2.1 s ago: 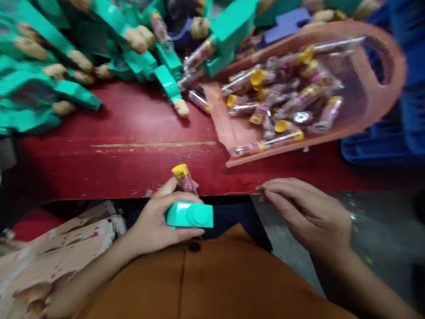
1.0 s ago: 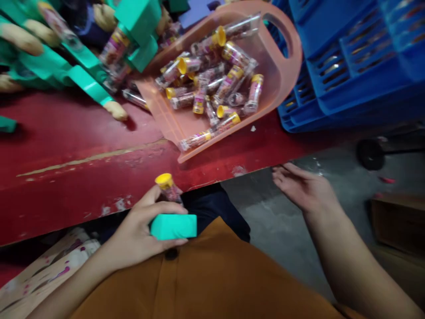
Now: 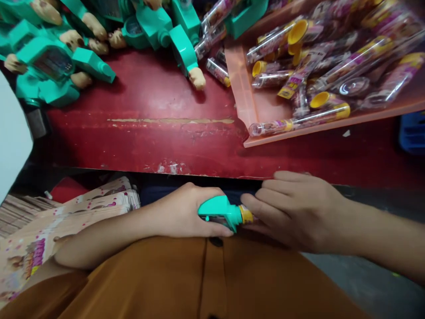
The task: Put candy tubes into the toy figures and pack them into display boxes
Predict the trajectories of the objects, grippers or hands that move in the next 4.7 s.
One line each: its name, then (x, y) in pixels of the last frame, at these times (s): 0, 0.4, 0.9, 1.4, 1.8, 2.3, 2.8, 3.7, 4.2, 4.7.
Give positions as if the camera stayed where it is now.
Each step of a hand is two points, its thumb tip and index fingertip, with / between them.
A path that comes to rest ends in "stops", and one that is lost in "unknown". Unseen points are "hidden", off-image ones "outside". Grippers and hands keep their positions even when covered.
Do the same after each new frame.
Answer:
green toy figure: (218, 213) (216, 219) (198, 186) hidden hidden hidden hidden hidden hidden hidden
yellow-capped candy tube: (252, 214) (238, 218) (219, 183) outside hidden hidden hidden hidden hidden hidden
green toy figure: (93, 65) (93, 65) (93, 65) (110, 69) (126, 73) (196, 174) (200, 187) (207, 199) (212, 200) hidden
yellow-capped candy tube: hidden hidden hidden hidden hidden (227, 161) (249, 165) (227, 191) (231, 198) hidden
green toy figure: hidden hidden hidden hidden (67, 65) (67, 65) (67, 65) (67, 65) (67, 65) (121, 105)
left hand: (231, 234)/(222, 218) (209, 224)/(210, 215) (194, 177)/(199, 174) (74, 52)/(67, 9) (125, 65)/(110, 50) (206, 188)/(196, 174) (203, 198)/(200, 178) (199, 202)/(201, 192) (198, 195)/(203, 187) (85, 64)/(67, 22)
right hand: (245, 215)/(250, 207) (224, 214)/(238, 238) (210, 190)/(223, 201) outside (271, 72)/(265, 76) (234, 166)/(228, 156) (249, 174)/(251, 155) (219, 202)/(226, 202) (219, 207)/(233, 207) unknown

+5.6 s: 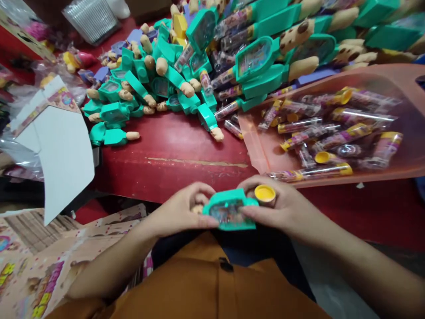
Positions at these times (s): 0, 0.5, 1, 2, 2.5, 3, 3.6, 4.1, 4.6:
green toy figure: (229, 210) (226, 241) (229, 252) hidden hidden hidden hidden hidden hidden
yellow-capped candy tube: (264, 195) (258, 243) (253, 248) hidden hidden hidden hidden hidden hidden
green toy figure: (116, 136) (116, 136) (116, 136) (116, 136) (143, 133) (185, 172) (219, 243) (220, 268) (216, 245)
yellow-capped candy tube: hidden hidden hidden hidden hidden (277, 148) (269, 236) (258, 273) (248, 244)
left hand: (223, 227)/(216, 202) (239, 272)/(233, 247) (220, 254)/(223, 245) (180, 171)/(176, 149) (157, 138)/(155, 131) (186, 183)/(186, 165) (224, 275)/(225, 246) (234, 303)/(219, 273) (211, 248)/(211, 237)
right hand: (233, 210)/(234, 197) (257, 251)/(252, 236) (241, 250)/(249, 262) unknown

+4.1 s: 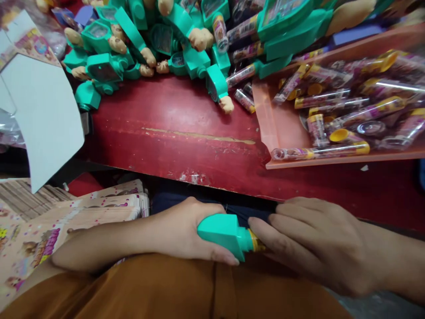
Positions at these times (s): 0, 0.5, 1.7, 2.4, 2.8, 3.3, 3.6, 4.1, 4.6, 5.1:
green toy figure: (224, 236) (218, 216) outside stops
yellow-capped candy tube: (259, 241) (248, 217) (222, 19) stops
green toy figure: hidden hidden (202, 146) (228, 193) (227, 231) (226, 206) (216, 197) hidden hidden hidden
yellow-capped candy tube: hidden hidden hidden (264, 190) (252, 228) (257, 218) (239, 201) hidden hidden hidden
green toy figure: hidden hidden (170, 104) (170, 104) (170, 104) (170, 104) (170, 104) (170, 104) (169, 147) (227, 205)
left hand: (236, 267)/(220, 240) (211, 220)/(212, 209) (214, 145)/(205, 134) (239, 214)/(232, 197) (223, 236)/(222, 221) (216, 194)/(220, 192) (210, 190)/(215, 186) (159, 99)/(146, 81) (180, 151)/(170, 142) (235, 229)/(230, 206)
right hand: (271, 239)/(251, 228) (233, 228)/(239, 230) (297, 124)/(303, 131) (267, 191)/(258, 187) (240, 227)/(249, 244) (238, 200)/(247, 227) (234, 191)/(249, 213) (305, 30)/(292, 24) (296, 118)/(298, 118) (276, 195)/(266, 185)

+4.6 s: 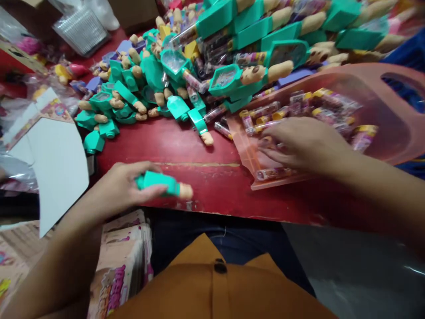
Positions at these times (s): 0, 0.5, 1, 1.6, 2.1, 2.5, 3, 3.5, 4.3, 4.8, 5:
green toy figure: (159, 184) (217, 232) (221, 252) (220, 237) (192, 129) hidden hidden hidden hidden hidden hidden
yellow-capped candy tube: hidden (260, 218) (253, 251) (241, 242) (224, 139) hidden hidden hidden hidden hidden hidden
green toy figure: hidden hidden hidden hidden hidden hidden (162, 165) (211, 221) (213, 256) (214, 238) (216, 231)
yellow-capped candy tube: (289, 173) (289, 173) (289, 173) (289, 173) (280, 168) (272, 163) (262, 157) (242, 216) (236, 253) (234, 239) (234, 234)
left hand: (168, 187)/(162, 177) (224, 257)/(221, 233) (229, 268)/(219, 254) (208, 227)/(214, 221) (183, 151)/(178, 134) (174, 120)/(162, 106) (166, 171)/(169, 168) (222, 235)/(219, 216) (211, 265)/(206, 248) (207, 236)/(211, 229) (209, 218)/(211, 212)
right hand: (263, 148)/(265, 147) (256, 219)/(247, 210) (236, 256)/(255, 263) (228, 229)/(243, 254) (209, 140)/(228, 155) (268, 156)/(265, 157) (256, 164)/(263, 163) (256, 213)/(238, 208) (224, 260)/(231, 267) (225, 245)/(241, 245) (221, 239)/(242, 244)

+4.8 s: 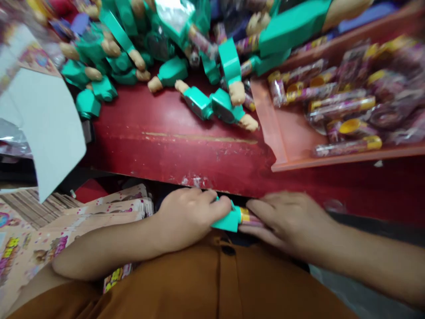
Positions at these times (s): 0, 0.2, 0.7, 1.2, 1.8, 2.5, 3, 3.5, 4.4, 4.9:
green toy figure: (198, 102) (198, 102) (207, 104) (210, 173) (228, 239) (218, 219) (224, 205) hidden hidden hidden
yellow-capped candy tube: hidden hidden hidden (309, 160) (261, 247) (248, 226) (255, 207) outside hidden hidden
green toy figure: (173, 72) (173, 72) (173, 72) (173, 72) (173, 72) (173, 72) (173, 72) (183, 99) (216, 184) (224, 243)
yellow-capped candy tube: hidden hidden hidden hidden hidden hidden hidden hidden (254, 175) (253, 250)
left hand: (219, 213)/(222, 206) (224, 195)/(226, 189) (197, 113)/(205, 97) (222, 190)/(215, 170) (238, 262)/(224, 246) (219, 233)/(210, 220) (218, 204)/(215, 198) (197, 92)/(187, 58) (223, 200)/(218, 181) (237, 270)/(223, 252)
right hand: (240, 224)/(254, 224) (240, 218)/(257, 223) (324, 97)/(315, 100) (316, 165)/(321, 150) (259, 257)/(259, 248) (236, 230)/(243, 235) (245, 222)/(259, 217) unknown

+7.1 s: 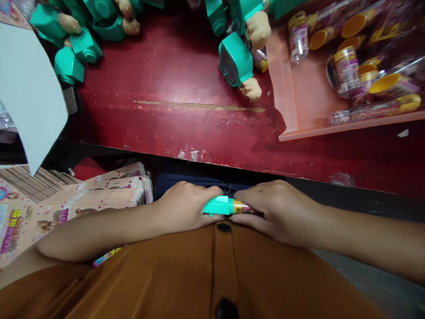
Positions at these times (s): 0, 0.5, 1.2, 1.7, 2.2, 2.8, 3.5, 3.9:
green toy figure: (218, 206) (234, 123) hidden hidden hidden hidden hidden hidden
yellow-capped candy tube: (245, 207) (289, 130) hidden hidden hidden hidden hidden hidden
green toy figure: hidden hidden hidden hidden (120, 55) (226, 210) (233, 90) hidden
yellow-capped candy tube: hidden hidden hidden (332, 88) (302, 112) (264, 218) (301, 98) hidden
green toy figure with candy tube: hidden hidden hidden (158, 46) (161, 49) (161, 49) (161, 49) (161, 54)
left hand: (217, 218)/(215, 204) (198, 130)/(188, 88) (133, 29)/(128, 35) (136, 60)/(115, 23) outside/(151, 51) (242, 240)/(218, 218) (199, 131)/(188, 79) (163, 76)/(153, 50)
right hand: (233, 215)/(243, 217) (259, 130)/(263, 135) (338, 66)/(334, 68) (318, 98)/(315, 79) (288, 128)/(280, 108) (258, 228)/(264, 228) (266, 105)/(265, 118) outside

